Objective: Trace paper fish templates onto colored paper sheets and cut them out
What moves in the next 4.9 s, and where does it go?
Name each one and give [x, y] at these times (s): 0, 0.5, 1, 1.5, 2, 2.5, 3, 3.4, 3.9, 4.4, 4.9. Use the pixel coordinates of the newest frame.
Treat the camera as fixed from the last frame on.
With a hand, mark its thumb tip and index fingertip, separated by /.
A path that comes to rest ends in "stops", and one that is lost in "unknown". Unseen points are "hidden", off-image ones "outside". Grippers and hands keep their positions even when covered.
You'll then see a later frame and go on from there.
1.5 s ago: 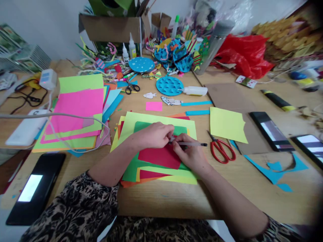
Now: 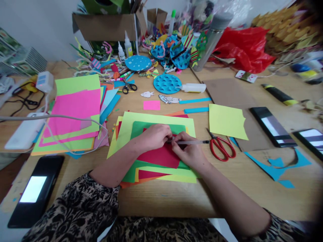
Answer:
gray pen with black tip: [191, 143] [191, 141] [193, 141] [193, 139] [193, 139] [192, 139] [191, 137] [193, 134] [195, 133] [198, 133] [201, 138]
white paper fish template: hidden hidden hidden hidden hidden hidden [170, 140] [171, 140] [171, 140] [171, 140] [178, 137]
left hand: [166, 137]/[170, 142] [167, 138]/[170, 141] [166, 139]/[170, 142] [166, 139]/[170, 142] [167, 139]/[170, 142] [167, 138]/[170, 141] [167, 138]/[170, 142] [167, 139]/[172, 142] [168, 139]/[175, 143] [170, 139]/[172, 144] [172, 140]/[174, 145]
right hand: [172, 143]/[174, 145] [173, 144]/[176, 146] [174, 143]/[178, 145] [174, 143]/[179, 144] [174, 142]/[179, 144] [174, 141]/[177, 144] [176, 141]/[179, 142] [178, 140]/[181, 141] [180, 138]/[184, 139] [181, 139]/[185, 140] [183, 140]/[186, 142]

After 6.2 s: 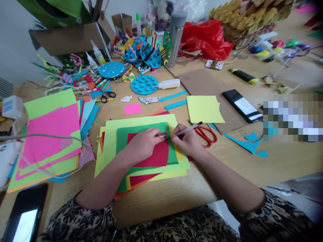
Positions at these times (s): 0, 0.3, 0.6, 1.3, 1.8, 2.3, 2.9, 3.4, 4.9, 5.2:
gray pen with black tip: [185, 130] [185, 129] [186, 130] [186, 130] [188, 130] [186, 132] [175, 145] [170, 147] [172, 144] [167, 141]
white paper fish template: [163, 135] [163, 135] [163, 135] [163, 135] [163, 135] [163, 135] [153, 139] stops
left hand: [157, 140]/[166, 141] [156, 140]/[166, 142] [156, 140]/[166, 142] [156, 140]/[165, 142] [156, 141]/[165, 142] [156, 141]/[165, 143] [142, 133]/[150, 129] [137, 138]/[144, 133] stops
right hand: [171, 136]/[174, 138] [171, 135]/[175, 137] [171, 134]/[174, 137] [171, 135]/[174, 137] [171, 133]/[175, 137] [169, 134]/[173, 138] [164, 139]/[159, 135] [163, 140]/[157, 137] [165, 137]/[162, 138] [159, 140]/[158, 136]

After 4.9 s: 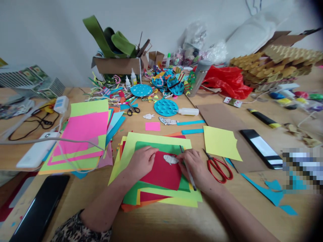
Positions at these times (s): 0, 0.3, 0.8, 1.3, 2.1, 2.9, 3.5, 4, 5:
gray pen with black tip: [188, 169] [183, 165] [178, 137] [160, 116] [202, 160] stops
small red paper sheet: [163, 171] [163, 171] [163, 171] [163, 171] [165, 165] [162, 162] [174, 158] [173, 137] [147, 134]
white paper fish template: [171, 159] [171, 159] [165, 135] [168, 131] [173, 124] stops
red-handled scissors: [217, 167] [217, 167] [217, 167] [217, 167] [213, 165] [202, 151] [200, 152] [207, 150] [192, 170]
left hand: [153, 154]/[160, 151] [153, 153]/[160, 151] [153, 154]/[160, 152] [155, 156]/[160, 155] [176, 197]/[163, 173] [167, 183]/[165, 177] [164, 173]/[174, 165] [155, 152]/[160, 142] [152, 146]/[151, 142]
right hand: [180, 160]/[178, 160] [174, 161]/[174, 157] [170, 135]/[170, 134] [159, 118]/[157, 116] [218, 166]/[216, 167] [188, 146]/[196, 147] [188, 153]/[194, 153] [192, 149]/[199, 148] [178, 168]/[187, 168]

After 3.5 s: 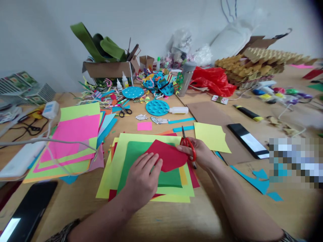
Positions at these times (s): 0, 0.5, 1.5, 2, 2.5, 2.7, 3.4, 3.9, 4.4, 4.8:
small red paper sheet: [166, 155] [163, 135] [138, 133] [143, 136] [145, 136] [145, 137] [144, 137] [148, 139] [150, 140] [150, 140]
red-handled scissors: [188, 146] [193, 143] [179, 164] [173, 168] [173, 169] stops
left hand: [154, 170]/[164, 161] [144, 148]/[150, 140] [141, 144]/[141, 140] [147, 146]/[148, 141] [147, 147]/[149, 141] [147, 147]/[149, 142] [147, 147]/[149, 142] [149, 149]/[151, 143] stops
right hand: [177, 148]/[184, 149] [179, 144]/[187, 142] [167, 163]/[177, 163] [161, 171]/[172, 170] [161, 173]/[172, 170] [160, 173]/[171, 171] [160, 171]/[172, 170] [159, 169]/[171, 170] [158, 171]/[170, 169] [157, 171]/[169, 169]

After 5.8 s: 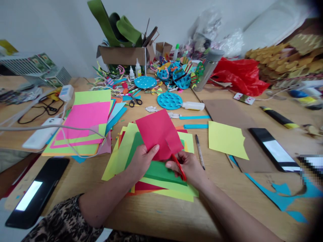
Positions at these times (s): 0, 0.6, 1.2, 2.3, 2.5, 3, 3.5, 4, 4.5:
small red paper sheet: [160, 135] [160, 136] [160, 137] [164, 139] [164, 139] [165, 139] [159, 135] [164, 138] [172, 146]
red-handled scissors: [177, 162] [177, 161] [176, 165] [176, 160] [176, 160] [175, 159] [177, 160] [208, 144] [204, 148]
right hand: [162, 166]/[174, 165] [163, 166]/[175, 164] [162, 172]/[166, 165] [163, 171]/[167, 168] [163, 170]/[169, 168] [163, 171]/[166, 165] [168, 167]/[173, 164] [205, 142]/[198, 142] [190, 144]/[194, 148]

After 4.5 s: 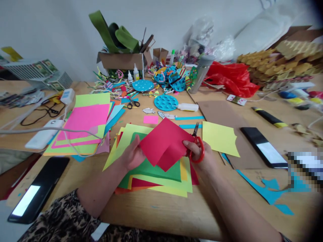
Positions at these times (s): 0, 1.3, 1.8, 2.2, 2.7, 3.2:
small red paper sheet: [166, 143] [147, 138] [151, 141] [152, 141] [153, 142] [153, 144]
red-handled scissors: [195, 145] [187, 157] [181, 163] stops
left hand: [140, 135]/[156, 140] [152, 141]/[152, 136] [157, 146]/[156, 141] [157, 147]/[157, 141] stops
right hand: [182, 141]/[187, 146] [178, 152]/[185, 163] [168, 165]/[180, 167] stops

